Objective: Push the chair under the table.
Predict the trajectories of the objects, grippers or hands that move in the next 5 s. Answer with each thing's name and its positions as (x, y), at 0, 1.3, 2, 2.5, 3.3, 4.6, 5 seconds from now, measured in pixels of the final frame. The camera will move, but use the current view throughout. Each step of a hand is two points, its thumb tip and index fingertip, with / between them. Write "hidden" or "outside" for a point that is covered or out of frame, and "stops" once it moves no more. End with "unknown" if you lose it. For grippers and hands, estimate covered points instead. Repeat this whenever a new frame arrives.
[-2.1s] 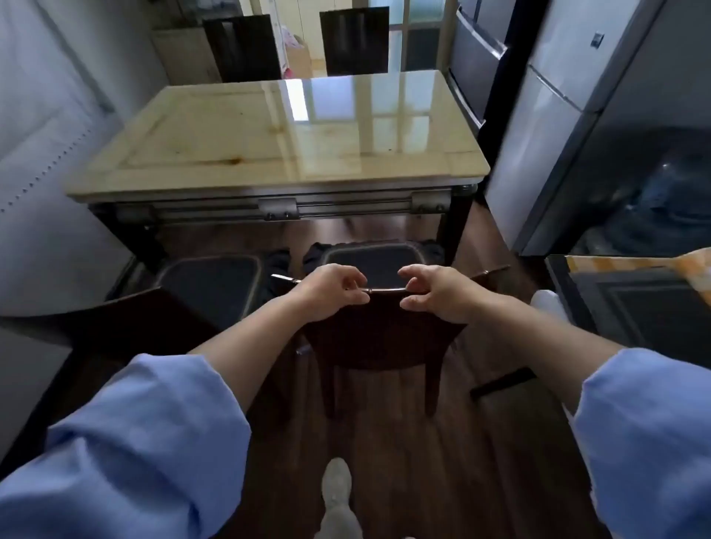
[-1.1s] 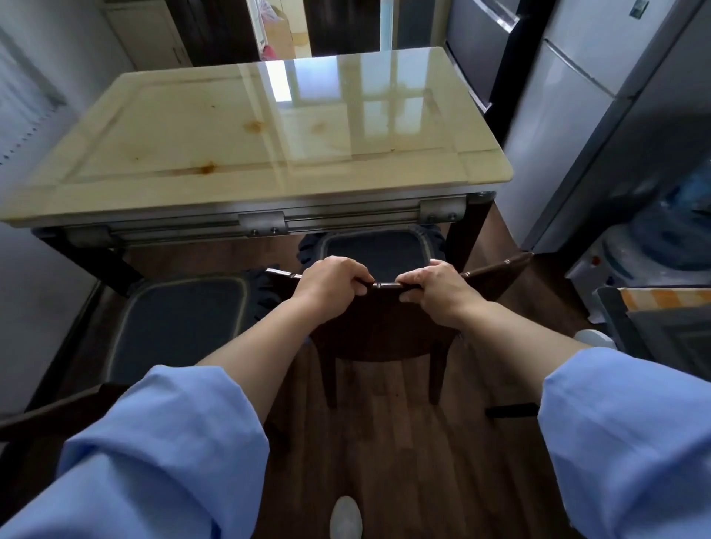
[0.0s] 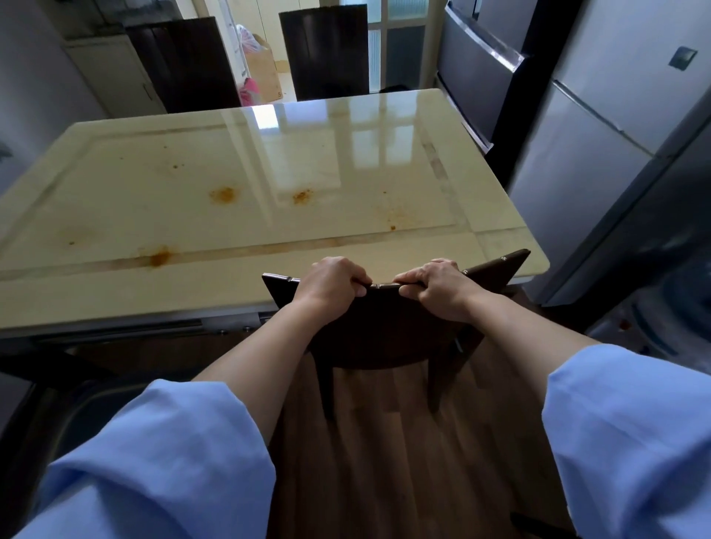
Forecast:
dark wooden chair with blue cushion: (381, 331) (421, 276) (421, 276) (421, 276) (421, 276) hidden hidden
dark wooden chair with blue cushion: (83, 417) (83, 417) (138, 537) (151, 474) (178, 355) (178, 343) (178, 343)
left hand: (361, 288)/(370, 276) outside outside outside outside outside outside
right hand: (399, 286)/(392, 273) outside outside outside (15, 335)/(18, 332) outside outside

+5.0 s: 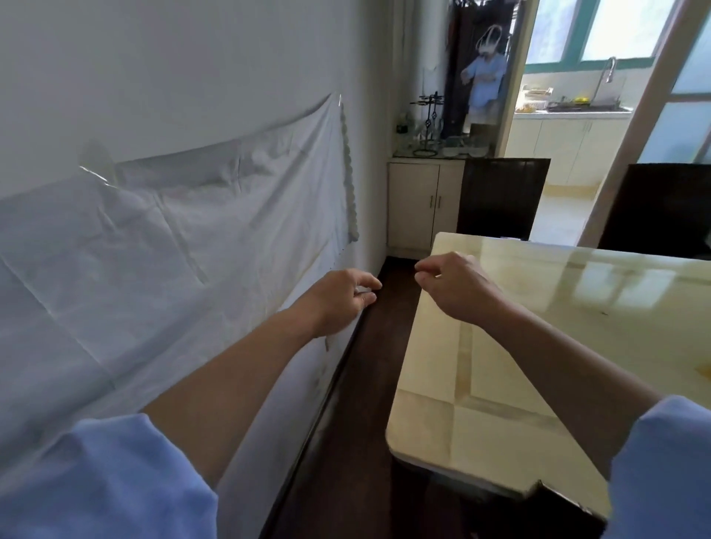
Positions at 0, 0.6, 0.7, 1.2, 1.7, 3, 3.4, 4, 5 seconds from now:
dark wooden chair with blue cushion: (500, 200) (500, 200) (500, 200) (500, 200) (500, 200) (500, 200) (500, 200) (490, 207) (528, 270)
left hand: (374, 294)/(381, 284) (376, 211)/(383, 208) (387, 210)/(394, 208) (439, 194)/(444, 195) (454, 154)/(461, 154) (475, 153)/(479, 152) (484, 158)/(486, 159) (484, 164)/(494, 162) (523, 187)/(531, 190)
right hand: (421, 267)/(413, 270) (400, 194)/(405, 203) (409, 193)/(415, 199) (457, 186)/(467, 188) (467, 152)/(480, 152) (477, 144)/(486, 144) (481, 151)/(489, 152) (488, 159)/(496, 160) (527, 182)/(529, 185)

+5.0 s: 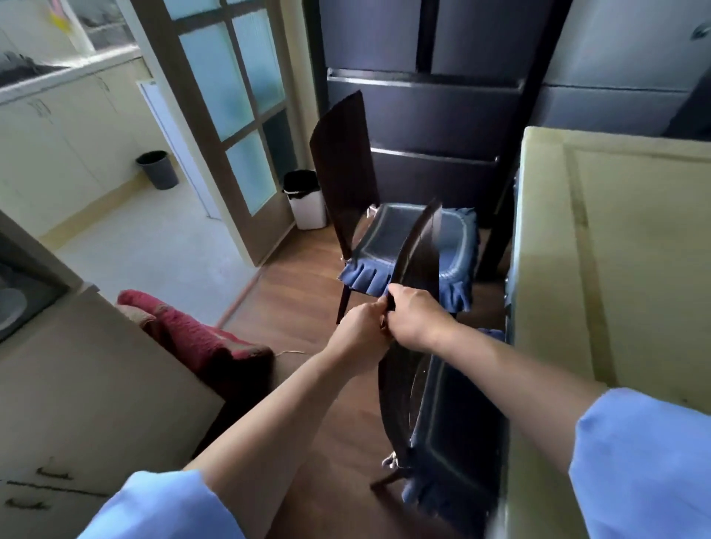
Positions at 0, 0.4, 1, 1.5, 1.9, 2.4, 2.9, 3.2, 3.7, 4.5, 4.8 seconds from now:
dark wooden chair with blue cushion: (417, 372) (458, 368) (456, 362) (464, 211) stops
dark wooden chair with blue cushion: (361, 206) (361, 206) (361, 206) (361, 206) (361, 206) (361, 206) (361, 206) (361, 206) (348, 190) (363, 188) (391, 186)
left hand: (388, 327)/(395, 312) (467, 333)/(457, 319) (433, 305)/(433, 290) (233, 216)/(247, 198) (255, 175)/(274, 175) (308, 117)/(316, 105) (302, 90)/(308, 86) (319, 93)/(322, 89) (326, 111)/(329, 100) (349, 123)/(351, 110) (383, 124)/(385, 113)
right hand: (384, 311)/(387, 310) (455, 318)/(456, 310) (444, 292)/(445, 291) (305, 211)/(318, 204) (311, 177)/(329, 168) (338, 121)/(355, 115) (315, 83)/(334, 77) (316, 84)/(336, 72) (312, 106)/(331, 101) (331, 129)/(338, 124) (367, 134)/(376, 127)

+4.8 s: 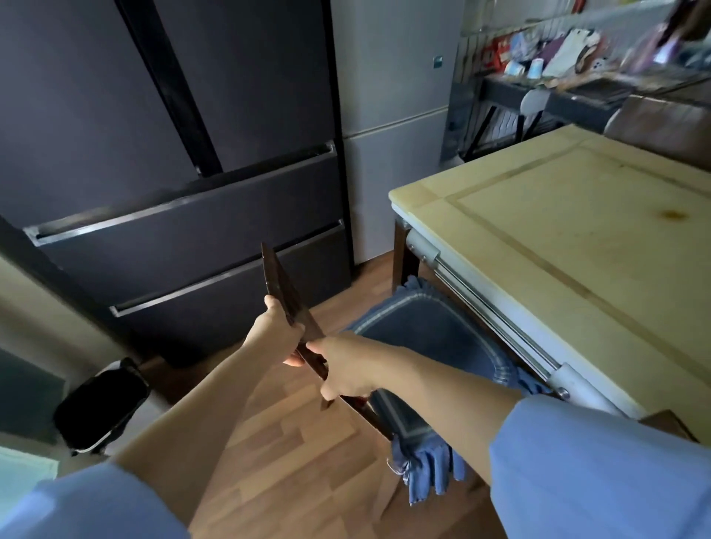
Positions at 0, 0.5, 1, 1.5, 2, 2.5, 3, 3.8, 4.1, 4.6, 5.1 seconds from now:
dark wooden chair with blue cushion: (667, 422) (667, 422) (667, 422) (667, 422) (667, 422) (667, 422) outside outside outside stops
dark wooden chair with blue cushion: (344, 378) (436, 354) (479, 330) (482, 330) (481, 323) (481, 323) (481, 323) (481, 323) (481, 323) (481, 323) hidden
left hand: (299, 323)/(274, 296) (413, 274)/(386, 250) (455, 237)/(414, 218) (471, 247)/(442, 231) (584, 261)/(580, 247) outside outside outside outside unknown
right hand: (328, 388)/(311, 349) (451, 317)/(428, 278) (507, 282)/(482, 258) (511, 285)/(500, 272) (631, 300)/(620, 288) outside outside outside outside unknown

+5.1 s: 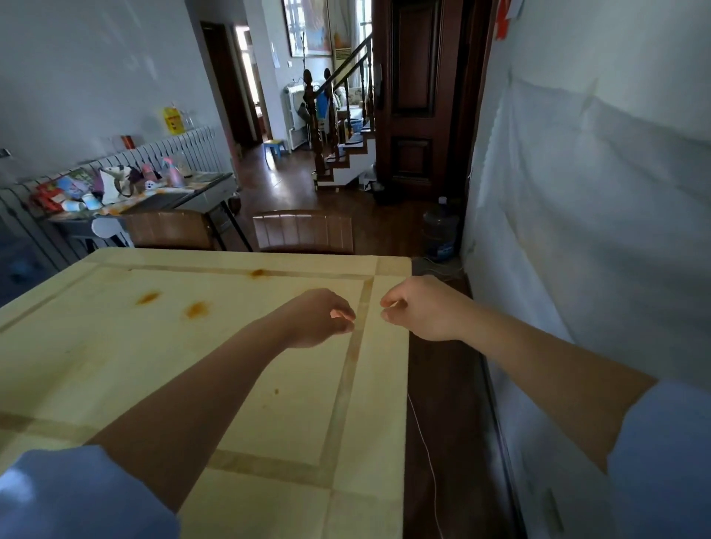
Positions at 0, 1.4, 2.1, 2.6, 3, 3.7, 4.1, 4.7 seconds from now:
left hand: (353, 321)/(356, 315) (336, 213)/(333, 215) (353, 186)/(350, 190) (355, 188)/(353, 192) (325, 187)/(325, 191) (317, 192)/(314, 197) (328, 183)/(326, 190) (325, 189)/(322, 194)
right hand: (380, 309)/(379, 297) (343, 197)/(347, 204) (359, 175)/(357, 181) (362, 175)/(359, 181) (337, 175)/(336, 181) (320, 174)/(316, 180) (328, 166)/(324, 172) (319, 166)/(314, 172)

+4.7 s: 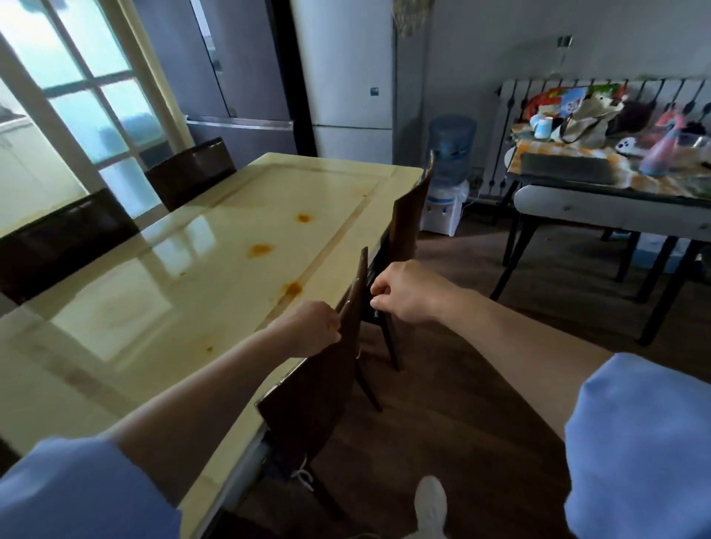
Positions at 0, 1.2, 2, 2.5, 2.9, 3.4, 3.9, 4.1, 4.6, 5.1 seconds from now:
dark wooden chair with blue cushion: (320, 389) (320, 389) (320, 389) (328, 380) (331, 370) (340, 359) stops
left hand: (336, 333)/(338, 334) (334, 286)/(321, 290) (334, 312)/(319, 316) (335, 324)/(330, 325) (337, 321)/(329, 320) (314, 296)/(302, 302) (294, 321)/(281, 327) (288, 322)/(273, 328) (287, 314)/(271, 321) (366, 238)/(360, 239)
right hand: (371, 297)/(377, 296) (336, 269)/(319, 270) (341, 288)/(322, 284) (357, 292)/(355, 298) (354, 287)/(345, 291) (319, 292)/(308, 296) (295, 309)/(287, 315) (285, 315)/(276, 323) (281, 307)/(270, 316) (376, 219)/(365, 222)

